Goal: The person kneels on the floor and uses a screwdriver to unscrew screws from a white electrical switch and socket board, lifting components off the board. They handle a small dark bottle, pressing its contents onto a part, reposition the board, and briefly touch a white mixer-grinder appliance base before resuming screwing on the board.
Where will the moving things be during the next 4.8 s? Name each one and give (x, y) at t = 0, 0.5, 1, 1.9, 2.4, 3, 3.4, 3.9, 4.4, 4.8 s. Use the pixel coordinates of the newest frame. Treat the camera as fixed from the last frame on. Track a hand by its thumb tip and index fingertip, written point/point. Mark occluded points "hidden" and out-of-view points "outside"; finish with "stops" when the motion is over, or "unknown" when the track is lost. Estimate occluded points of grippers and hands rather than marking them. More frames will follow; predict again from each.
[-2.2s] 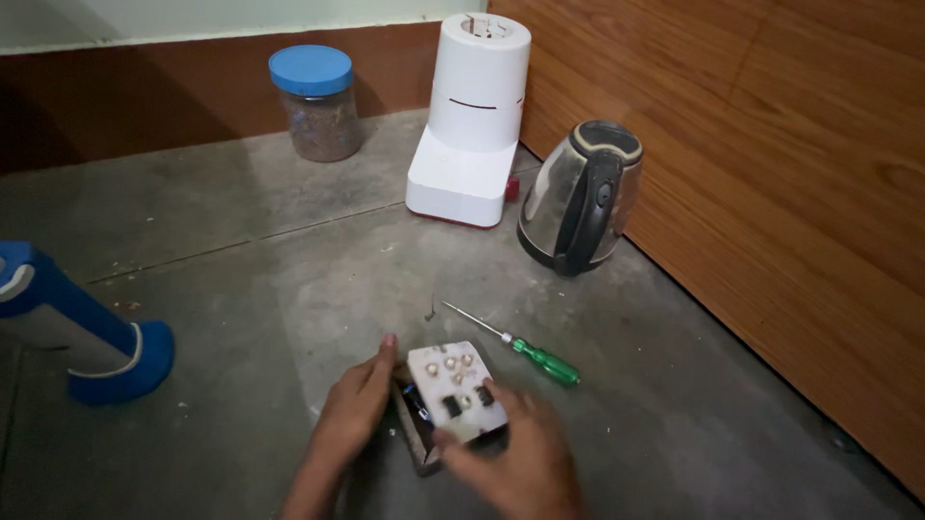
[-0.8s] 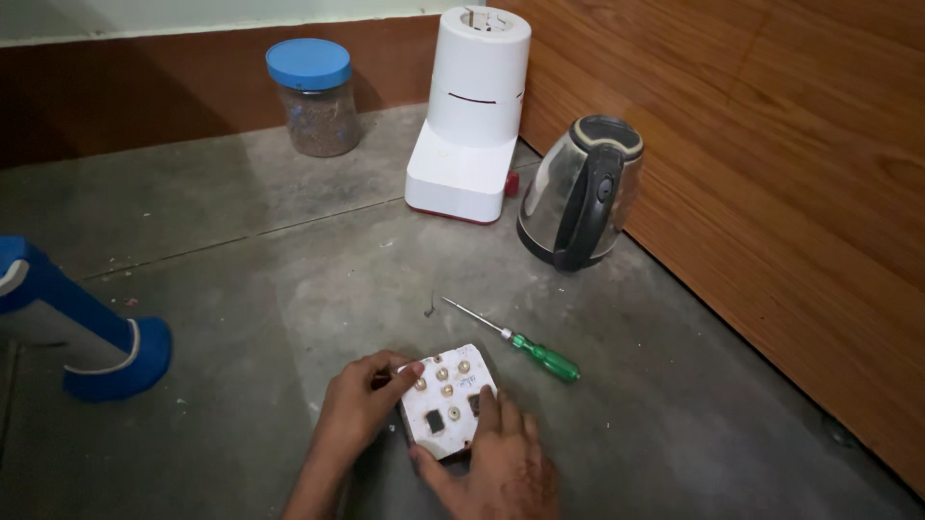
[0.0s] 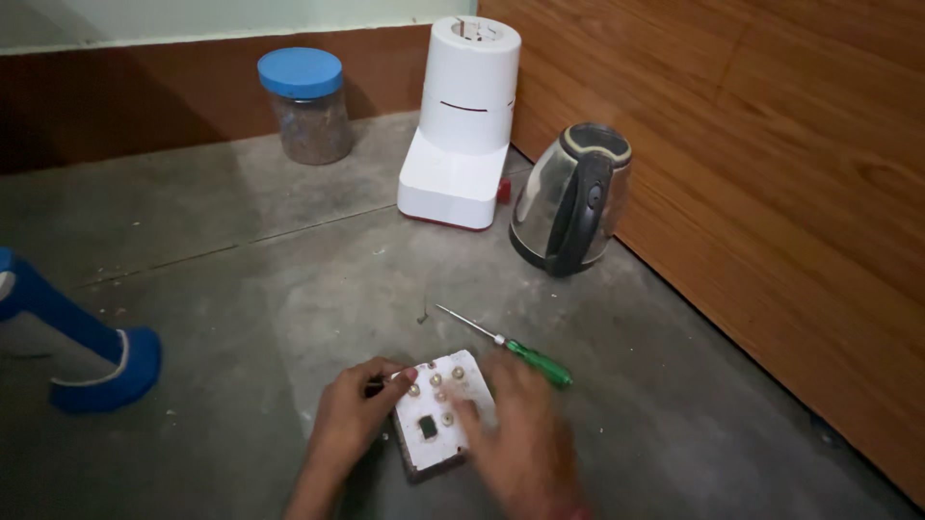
white switch and socket board: (439, 412) (451, 417) (455, 417) (449, 438) (319, 358) (380, 359) (432, 389) (434, 387) stops
left hand: (410, 373)/(404, 374) (416, 378)/(410, 372) (424, 368)/(417, 358) (410, 509)/(437, 379) (315, 430)/(277, 309) (384, 417)/(344, 310) (421, 448)/(408, 332) (424, 447)/(409, 334) (435, 457)/(411, 331) (436, 453)/(412, 330)
right hand: (453, 394)/(486, 351) (441, 329)/(420, 328) (453, 352)/(446, 337) (458, 363)/(440, 356) (464, 350)/(451, 345) (447, 309)/(438, 299) (428, 334)/(419, 327) (426, 342)/(419, 336) (429, 339)/(421, 334) (425, 340)/(426, 334)

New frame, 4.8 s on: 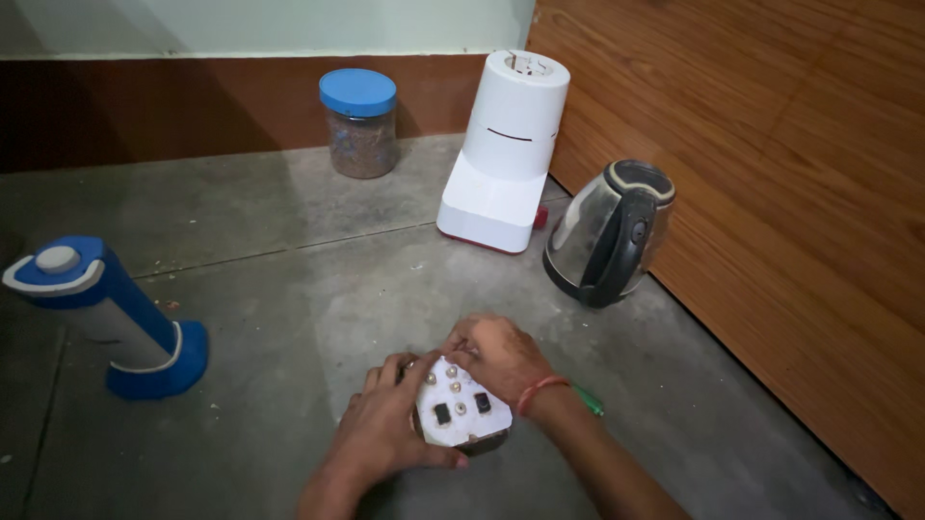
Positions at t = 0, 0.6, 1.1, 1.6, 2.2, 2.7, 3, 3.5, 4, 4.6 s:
green-handled screwdriver: (587, 399) (587, 399) (587, 399) (587, 399) hidden hidden hidden (538, 368) (562, 344) (531, 341)
left hand: (455, 472)/(439, 346) (450, 469)/(436, 348) (451, 467)/(437, 346) (450, 465)/(433, 348) (459, 458)/(431, 352) (460, 457)/(439, 351) (460, 456)/(435, 345) (461, 455)/(441, 346) (478, 394)/(439, 340) (480, 398)/(442, 336)
right hand: (452, 357)/(452, 351) (449, 360)/(452, 353) (443, 356)/(453, 350) (446, 359)/(449, 344) (450, 364)/(468, 355) (462, 353)/(457, 353) (459, 348)/(462, 349) (546, 371)/(543, 348) (576, 356)/(579, 334) (532, 333)/(552, 329)

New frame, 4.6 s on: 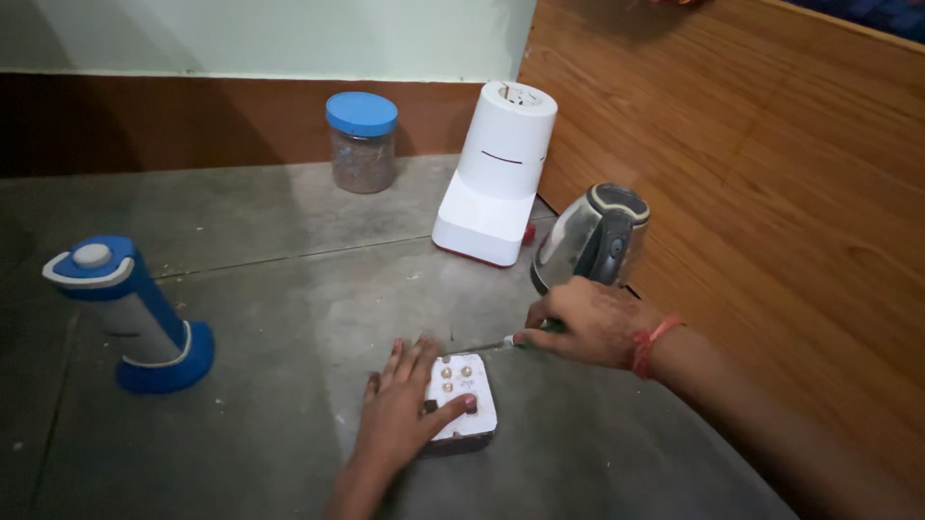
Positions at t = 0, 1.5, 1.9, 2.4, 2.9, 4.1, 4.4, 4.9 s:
green-handled screwdriver: (517, 339) (497, 338) (496, 337) (494, 337) (482, 328) (467, 335) (457, 342) (481, 323)
left hand: (468, 404)/(432, 345) (475, 404)/(436, 346) (475, 404)/(436, 346) (474, 404)/(434, 346) (477, 404)/(417, 333) stops
right hand: (518, 339)/(537, 336) (513, 331)/(537, 328) (509, 326)/(542, 325) (521, 351)/(530, 323) (500, 340)/(522, 320) (479, 332)/(509, 319) (475, 333)/(476, 303) (470, 328)/(492, 324)

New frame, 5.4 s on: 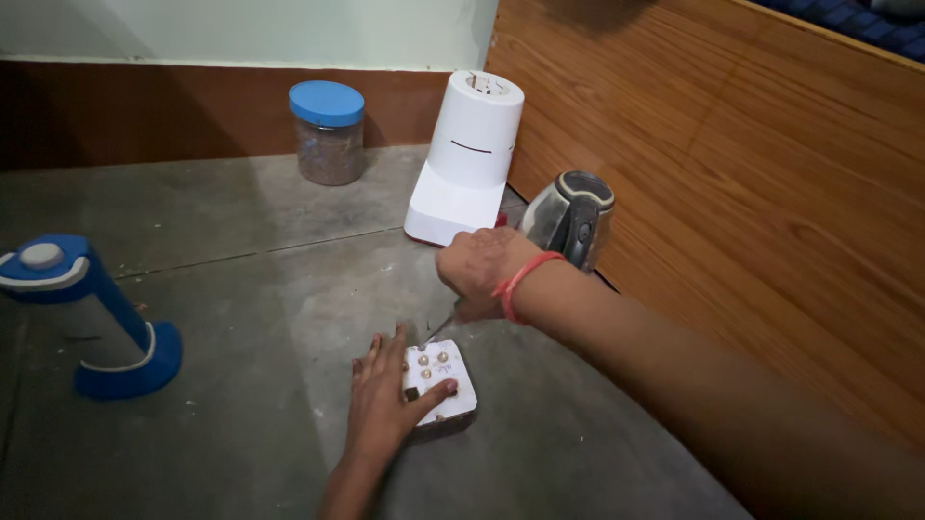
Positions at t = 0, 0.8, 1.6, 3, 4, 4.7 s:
green-handled screwdriver: (449, 318) (440, 328) (437, 332) (433, 338) (434, 336) (478, 302)
left hand: (453, 389)/(396, 326) (454, 389)/(395, 325) (455, 388)/(397, 326) (456, 388)/(401, 326) (454, 388)/(409, 335) (453, 390)/(410, 339)
right hand: (467, 319)/(472, 293) (468, 326)/(474, 302) (450, 330)/(475, 308) (454, 318)/(458, 299) (449, 314)/(450, 302) (459, 313)/(438, 301)

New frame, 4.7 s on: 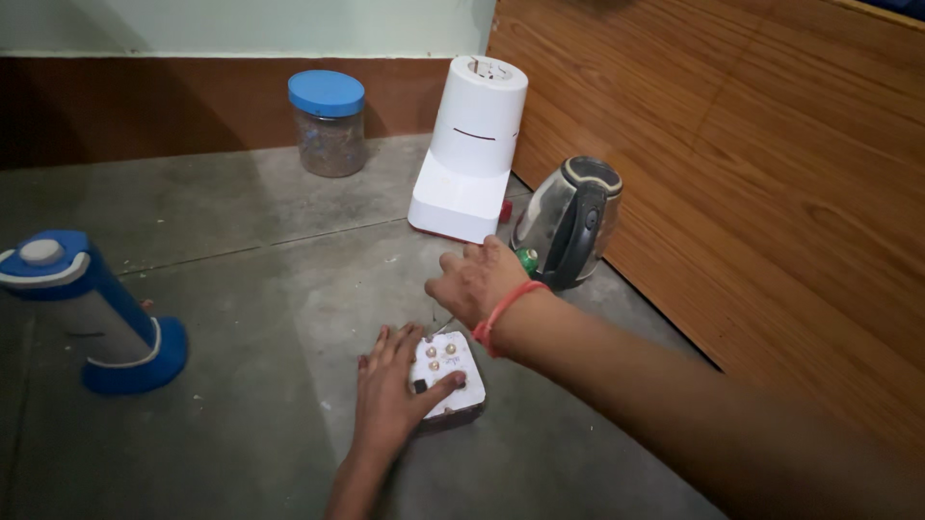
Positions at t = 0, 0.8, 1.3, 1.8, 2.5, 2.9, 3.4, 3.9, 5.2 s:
white switch and socket board: (442, 376) (441, 377) (438, 381) (432, 384) (426, 386) (422, 392) stops
green-handled screwdriver: (484, 292) (509, 296) (497, 343) (504, 350) (518, 364) stops
left hand: (461, 381)/(416, 330) (460, 383)/(409, 326) (456, 386)/(406, 327) (449, 391)/(404, 326) (436, 392)/(394, 327) (422, 405)/(391, 336) (415, 405)/(393, 343) (415, 408)/(390, 339) (419, 411)/(384, 337)
right hand: (465, 303)/(444, 292) (505, 307)/(496, 297) (499, 347)/(499, 345) (431, 337)/(427, 335) (485, 352)/(491, 339) (453, 386)/(457, 364) (457, 383)/(457, 361) (454, 382)/(452, 359) (455, 379)/(450, 360)

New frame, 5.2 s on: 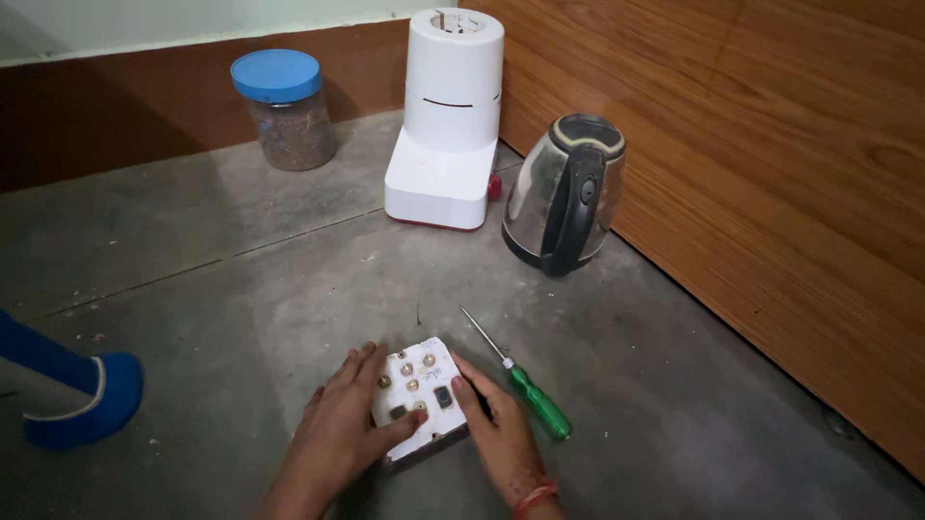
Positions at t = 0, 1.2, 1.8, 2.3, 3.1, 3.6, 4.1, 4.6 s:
white switch and socket board: (418, 397) (423, 397) (428, 393) (436, 392) stops
left hand: (420, 418)/(377, 340) (424, 417)/(380, 340) (429, 416)/(388, 342) (438, 412)/(394, 337) stops
right hand: (456, 381)/(451, 358) (510, 359)/(508, 349) (485, 318)/(487, 316) (424, 342)/(420, 328) (424, 342)/(424, 319) (422, 347)/(420, 321) (416, 347)/(420, 331) (423, 348)/(431, 343)

